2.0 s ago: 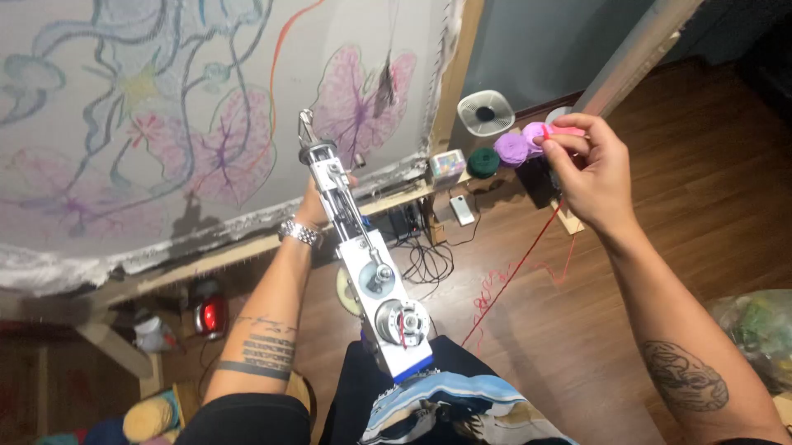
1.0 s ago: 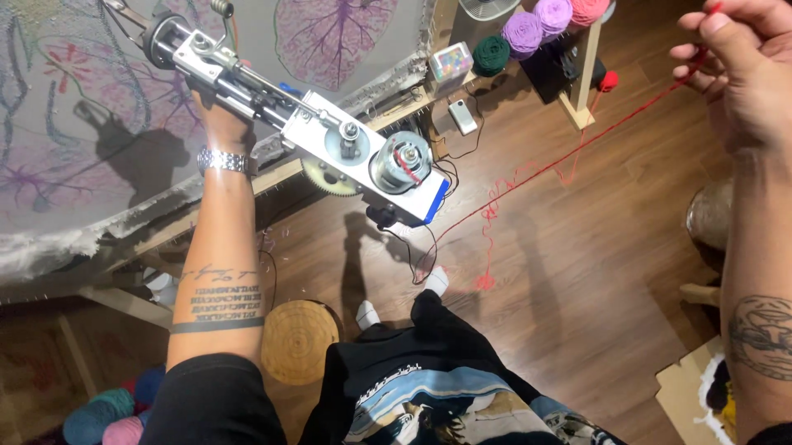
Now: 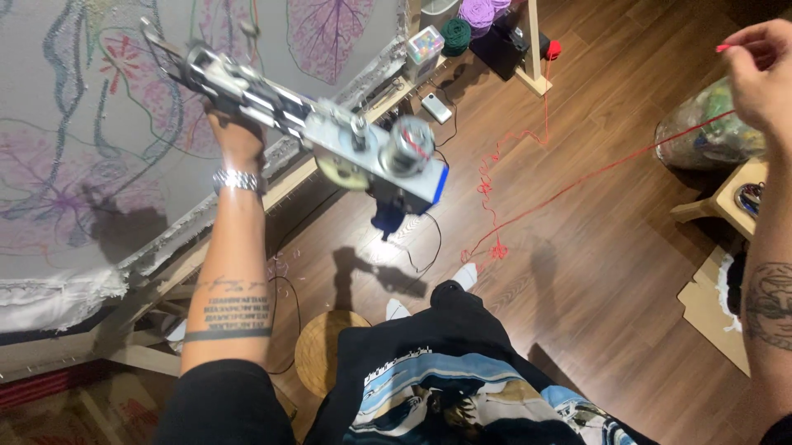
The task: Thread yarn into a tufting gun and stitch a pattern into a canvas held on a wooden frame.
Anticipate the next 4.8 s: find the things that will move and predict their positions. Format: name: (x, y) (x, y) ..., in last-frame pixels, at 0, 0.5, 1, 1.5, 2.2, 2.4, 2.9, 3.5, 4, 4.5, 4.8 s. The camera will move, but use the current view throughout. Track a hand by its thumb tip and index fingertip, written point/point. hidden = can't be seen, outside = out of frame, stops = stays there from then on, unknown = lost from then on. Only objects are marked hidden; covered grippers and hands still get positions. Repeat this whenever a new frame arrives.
tufting gun: (324, 130) (365, 241) (385, 265) (384, 265) (385, 262) (386, 264) (380, 267) (374, 256) (402, 188) (412, 179) (416, 167)
red yarn strand: (600, 171) (516, 195) (377, 178) (365, 189) (355, 168) (362, 171) (367, 148) (378, 150) (382, 101) (366, 103) (374, 89)
left hand: (226, 93)/(227, 81) (298, 150)/(299, 145) (318, 173)/(318, 175) (324, 174)/(324, 182) (341, 172)/(336, 190) (349, 169)/(342, 188) (382, 154)/(369, 179) (374, 144)/(376, 109) (381, 97)/(386, 75) (360, 100)/(360, 80) (363, 78)/(364, 63)
right hand: (734, 50)/(731, 44) (528, 107)/(537, 97) (377, 190)/(385, 170) (367, 202)/(378, 182) (366, 183)/(371, 156) (367, 177)/(353, 155) (379, 148)/(359, 128) (375, 117)/(372, 97) outside outside (311, 17)/(300, 14)

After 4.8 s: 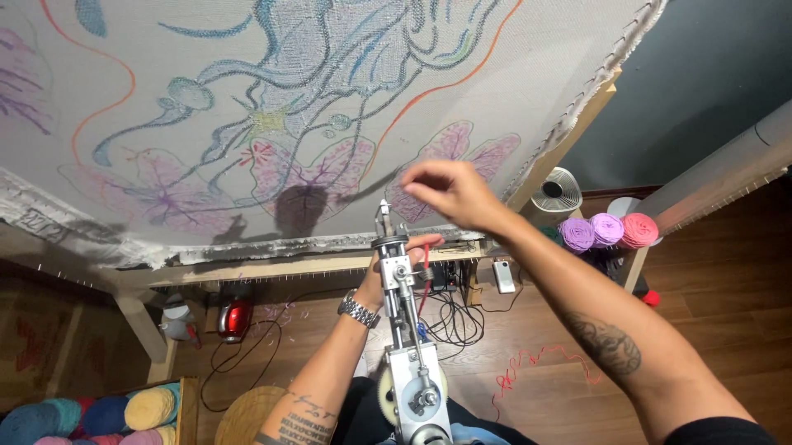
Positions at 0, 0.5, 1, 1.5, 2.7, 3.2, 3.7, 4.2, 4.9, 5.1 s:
tufting gun: (410, 352) (417, 347) (416, 345) (407, 348) (387, 354) (380, 356) (384, 353) (388, 353) (396, 345) (389, 344)
red yarn strand: (427, 262) (437, 260) (433, 257) (423, 268) (395, 267) (384, 267) (389, 261) (391, 259) (391, 257) (384, 257)
wire yarn threader with dark tassel: (464, 162) (384, 206) (372, 205) (366, 218) (324, 243) (314, 244) (322, 240) (325, 242) (314, 235) (325, 226)
left hand: (423, 249)/(436, 234) (425, 247)/(431, 237) (378, 253)/(388, 245) (405, 245)/(420, 239) (394, 255)/(400, 234) (385, 254)/(396, 243) (388, 246)/(400, 239) (393, 246)/(397, 239) (361, 255)/(357, 251) (392, 241)/(383, 237)
right hand: (410, 190)/(403, 184) (395, 204)/(384, 199) (401, 212)/(387, 185) (385, 223)/(375, 225) (411, 227)/(400, 209) (400, 252)/(386, 234) (408, 254)/(394, 232) (408, 246)/(413, 231) (362, 228)/(355, 220) (349, 229)/(342, 222)

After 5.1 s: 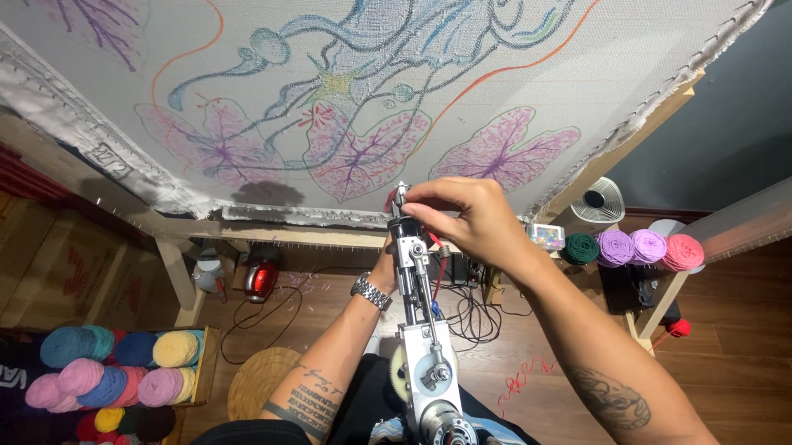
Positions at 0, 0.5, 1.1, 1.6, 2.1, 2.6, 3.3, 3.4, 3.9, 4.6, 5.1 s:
tufting gun: (423, 329) (434, 334) (434, 337) (433, 336) (424, 332) (430, 330) (414, 327) (410, 327) (403, 318) (401, 319) (409, 321)
red yarn strand: (434, 241) (439, 231) (436, 225) (437, 226) (430, 229) (438, 228) (419, 228) (411, 229) (403, 220) (402, 222) (422, 237)
wire yarn threader with dark tassel: (391, 201) hidden hidden hidden (494, 236) (488, 257) (574, 223) (583, 211) (562, 190) (534, 162) (534, 165)
left hand: (438, 228)/(429, 223) (471, 225)/(450, 223) (469, 228)/(453, 227) (462, 231)/(458, 230) (439, 230)/(449, 215) (450, 231)/(454, 203) (433, 237)/(428, 242) (428, 236)/(426, 243) (429, 221)/(421, 211) (421, 227)/(414, 223) (419, 228)/(413, 183)
right hand: (414, 208)/(408, 200) (415, 201)/(402, 193) (428, 201)/(417, 195) (426, 209)/(418, 207) (509, 242)/(506, 239) (480, 243)/(473, 239) (591, 179)/(589, 177) (594, 177)/(596, 175) (600, 120)/(605, 116) (574, 122)/(587, 114) (434, 292)/(429, 281)

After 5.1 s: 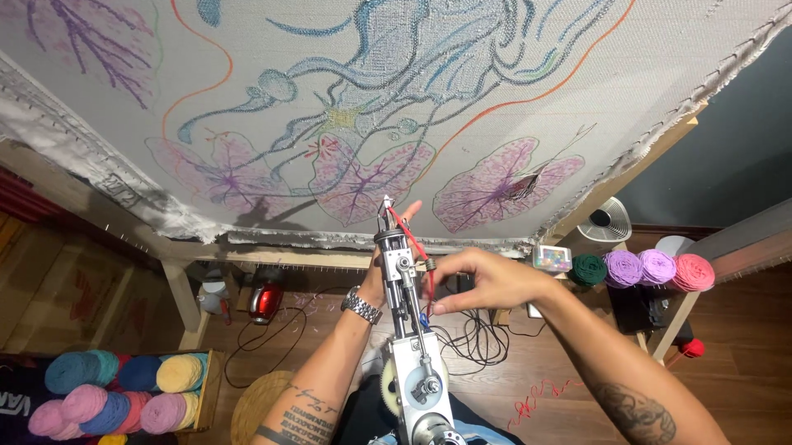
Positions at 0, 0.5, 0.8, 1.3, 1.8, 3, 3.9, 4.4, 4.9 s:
tufting gun: (412, 340) (426, 319) (455, 292) (474, 292) (484, 295) (492, 282) (436, 235) (382, 276) (342, 348)
red yarn strand: (423, 257) (469, 252) (462, 208) (489, 220) (496, 220) (496, 215) (360, 179) (317, 207) (293, 244)
left hand: (420, 246)/(415, 201) (399, 226)/(391, 229) (396, 209)/(396, 228) (402, 211)/(403, 228) (410, 216)/(414, 225) (415, 209)/(419, 217) (350, 225)/(364, 241) (325, 256)/(334, 267) (288, 311)/(288, 316)
right hand: (437, 313)/(431, 301) (522, 320)/(523, 315) (474, 258)/(461, 217) (516, 270)/(505, 266) (529, 296)/(520, 287) (505, 255)/(496, 255) (487, 319)/(485, 265) (373, 350)/(410, 317) (321, 430)/outside

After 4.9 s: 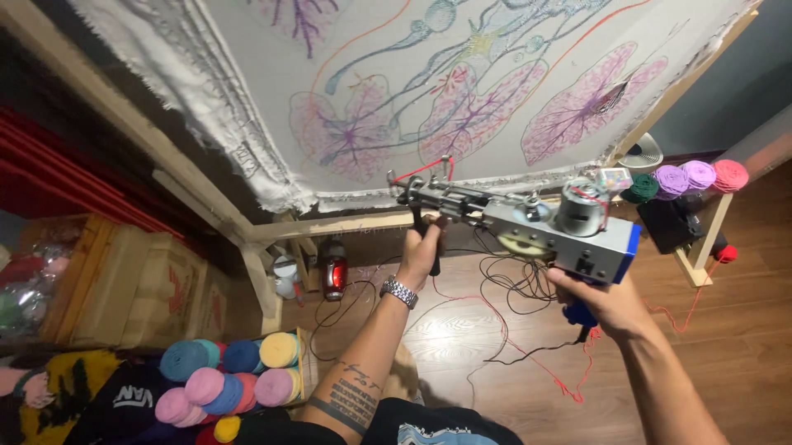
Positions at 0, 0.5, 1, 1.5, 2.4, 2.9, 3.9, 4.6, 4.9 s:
tufting gun: (526, 225) (532, 249) (505, 236) (454, 190) (408, 126) (394, 97) (367, 62) (362, 67) (360, 64)
red yarn strand: (438, 163) (447, 172) (418, 162) (377, 107) (367, 131) (339, 120) (359, 104) (366, 98) (365, 106)
left hand: (441, 226)/(440, 231) (442, 258)/(431, 273) (416, 248)/(408, 275) (379, 192)/(367, 217) (358, 112)/(380, 111) (342, 82)/(359, 91) (344, 55)/(356, 59) (340, 42)/(334, 67) (338, 39)/(333, 62)
right hand: (549, 275)/(562, 288) (555, 310)/(559, 307) (534, 298)/(543, 311) (471, 259)/(478, 271) (397, 204)/(403, 184) (374, 182)/(382, 158) (325, 143)/(331, 139) (315, 127)/(316, 122) (316, 126)/(314, 110)

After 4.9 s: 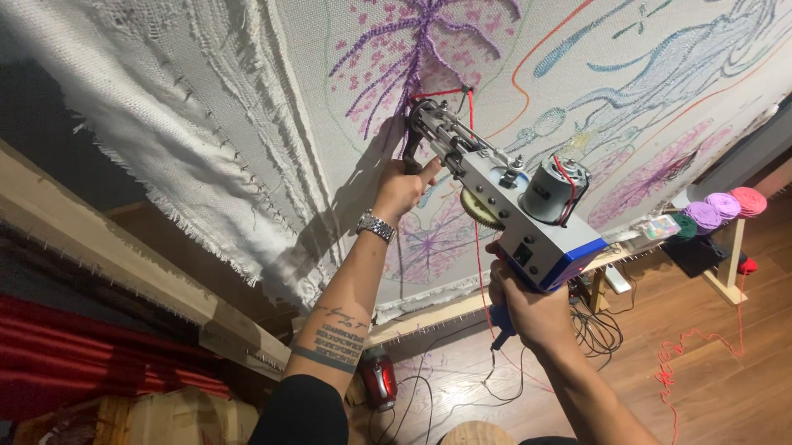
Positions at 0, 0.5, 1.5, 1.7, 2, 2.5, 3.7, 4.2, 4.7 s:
tufting gun: (497, 194) (491, 177) (586, 216) (601, 205) (588, 218) (567, 217) (495, 189) (498, 181) (522, 184)
red yarn strand: (475, 222) (467, 108) (487, 239) (493, 234) (496, 242) (482, 245) (445, 208) (456, 201) (461, 207)
left hand: (440, 166)/(431, 186) (433, 147)/(424, 168) (500, 204)/(509, 200) (505, 195)/(510, 192) (503, 205)/(508, 205) (491, 225)/(490, 228) (447, 168)/(443, 166) (446, 162)/(443, 154) (460, 174)/(460, 155)
right hand: (498, 268)/(491, 253) (492, 250)/(483, 238) (598, 312)/(586, 273) (608, 309)/(598, 265) (604, 313)/(590, 274) (583, 308)/(573, 272) (499, 260)/(492, 251) (502, 253)/(496, 241) (526, 257)/(524, 254)

